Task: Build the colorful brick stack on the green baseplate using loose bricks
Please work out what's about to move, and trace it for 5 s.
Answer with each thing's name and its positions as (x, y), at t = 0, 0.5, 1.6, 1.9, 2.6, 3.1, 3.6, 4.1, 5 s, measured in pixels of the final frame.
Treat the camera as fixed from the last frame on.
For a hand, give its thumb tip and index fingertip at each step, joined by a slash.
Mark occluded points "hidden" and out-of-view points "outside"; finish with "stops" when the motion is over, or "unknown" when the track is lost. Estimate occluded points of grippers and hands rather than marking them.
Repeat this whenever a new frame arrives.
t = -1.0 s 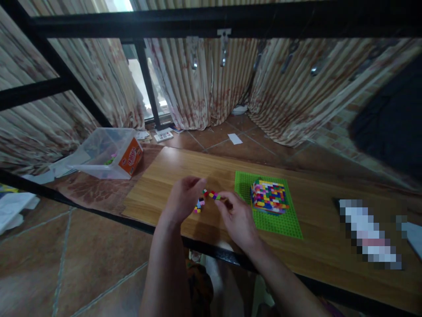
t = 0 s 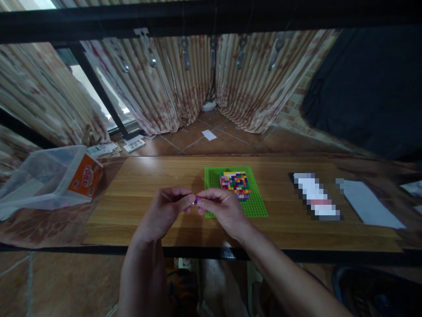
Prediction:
small purple brick: (196, 200) (227, 188) (243, 193) (239, 194) (239, 193) (240, 194) hidden hidden hidden
small yellow brick: hidden hidden hidden hidden (186, 208) (186, 208) (186, 208) (185, 208) (235, 189)
left hand: (197, 197)/(195, 204) (186, 203)/(186, 211) (188, 205)/(185, 207) (188, 203)/(184, 206) (189, 201)/(186, 210) (189, 199)/(186, 208) (174, 196)/(177, 206) (172, 197)/(174, 207) (183, 197)/(183, 205)
right hand: (194, 201)/(195, 199) (228, 190)/(226, 188) (247, 195)/(243, 195) (243, 195)/(238, 197) (243, 197)/(236, 197) (252, 193)/(244, 186) (203, 214)/(196, 213) (187, 209)/(182, 211) (238, 193)/(231, 192)

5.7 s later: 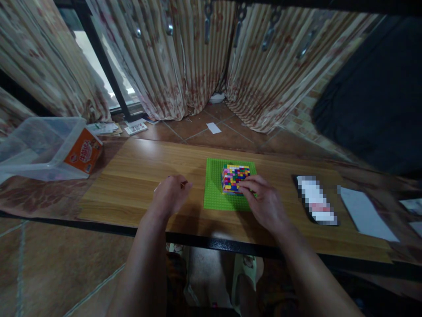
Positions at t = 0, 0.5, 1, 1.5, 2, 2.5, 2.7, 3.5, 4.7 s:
left hand: (190, 185)/(188, 193) (189, 185)/(188, 194) (190, 186)/(188, 194) (190, 184)/(188, 193) (188, 183)/(186, 192) (162, 180)/(165, 185) (158, 181)/(161, 184) (163, 185)/(170, 179) (205, 184)/(208, 185)
right hand: (241, 187)/(235, 189) (241, 186)/(235, 189) (240, 187)/(235, 189) (249, 183)/(247, 176) (242, 185)/(245, 172) (240, 185)/(242, 173) (239, 185)/(241, 173) (242, 184)/(237, 179) (263, 177)/(256, 174)

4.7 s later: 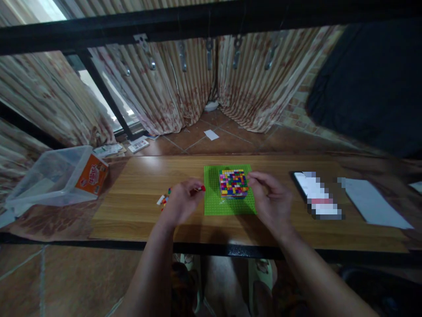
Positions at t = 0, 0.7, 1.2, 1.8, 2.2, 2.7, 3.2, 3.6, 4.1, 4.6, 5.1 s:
small red brick: (203, 188) (229, 193) hidden hidden hidden hidden hidden hidden hidden hidden hidden
small white brick: hidden hidden (257, 185) (245, 193) (243, 191) (244, 191) (243, 190) (243, 189) hidden hidden hidden
left hand: (202, 192)/(205, 193) (235, 201)/(234, 203) (221, 190)/(222, 196) (221, 191)/(223, 195) (221, 192)/(223, 196) (222, 192)/(223, 198) (224, 192)/(225, 196) (225, 193)/(225, 198) (225, 193)/(225, 199) (225, 192)/(224, 199) (223, 188)/(223, 196)
right hand: (253, 179)/(247, 177) (233, 203)/(227, 203) (259, 187)/(256, 186) (247, 194)/(244, 194) (245, 193)/(241, 193) (246, 193)/(243, 193) (246, 192)/(243, 194) (245, 189)/(245, 191) (243, 188)/(247, 187) (247, 185)/(249, 191) (241, 185)/(243, 185)

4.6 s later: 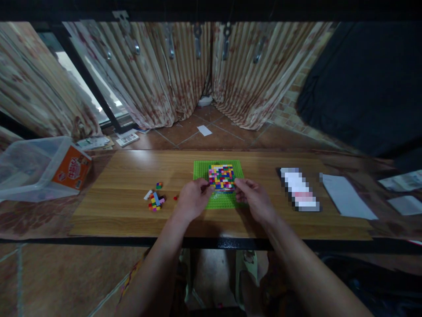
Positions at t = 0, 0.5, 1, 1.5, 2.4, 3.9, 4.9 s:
small pink brick: hidden hidden hidden hidden hidden (160, 212) (241, 187)
left hand: (213, 187)/(212, 194) (211, 183)/(211, 191) (216, 183)/(212, 190) (214, 182)/(209, 190) (94, 173)/(102, 172) (112, 171)/(116, 171) (196, 179)/(198, 178)

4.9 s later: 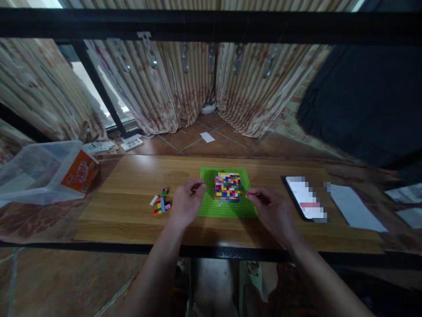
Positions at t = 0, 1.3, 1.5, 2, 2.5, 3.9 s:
left hand: (205, 185)/(206, 184) (217, 188)/(218, 189) stops

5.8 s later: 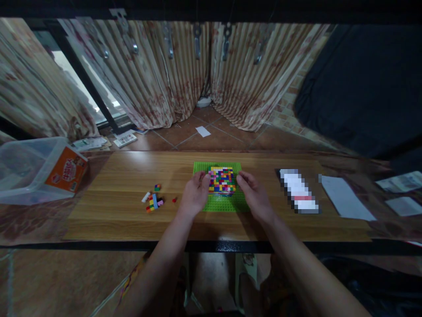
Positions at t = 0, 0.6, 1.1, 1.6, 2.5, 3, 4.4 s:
green baseplate with colorful brick stack: (220, 186) (219, 185) (217, 197) stops
small red brick: (175, 200) (175, 200) (175, 200) (175, 200) (185, 191) (192, 186) (209, 177)
right hand: (237, 176)/(236, 174) (225, 175)/(227, 165) (225, 176)/(227, 165) (209, 184)/(211, 172) (219, 172)/(214, 172) (227, 170)/(220, 175) (213, 183)/(208, 177)

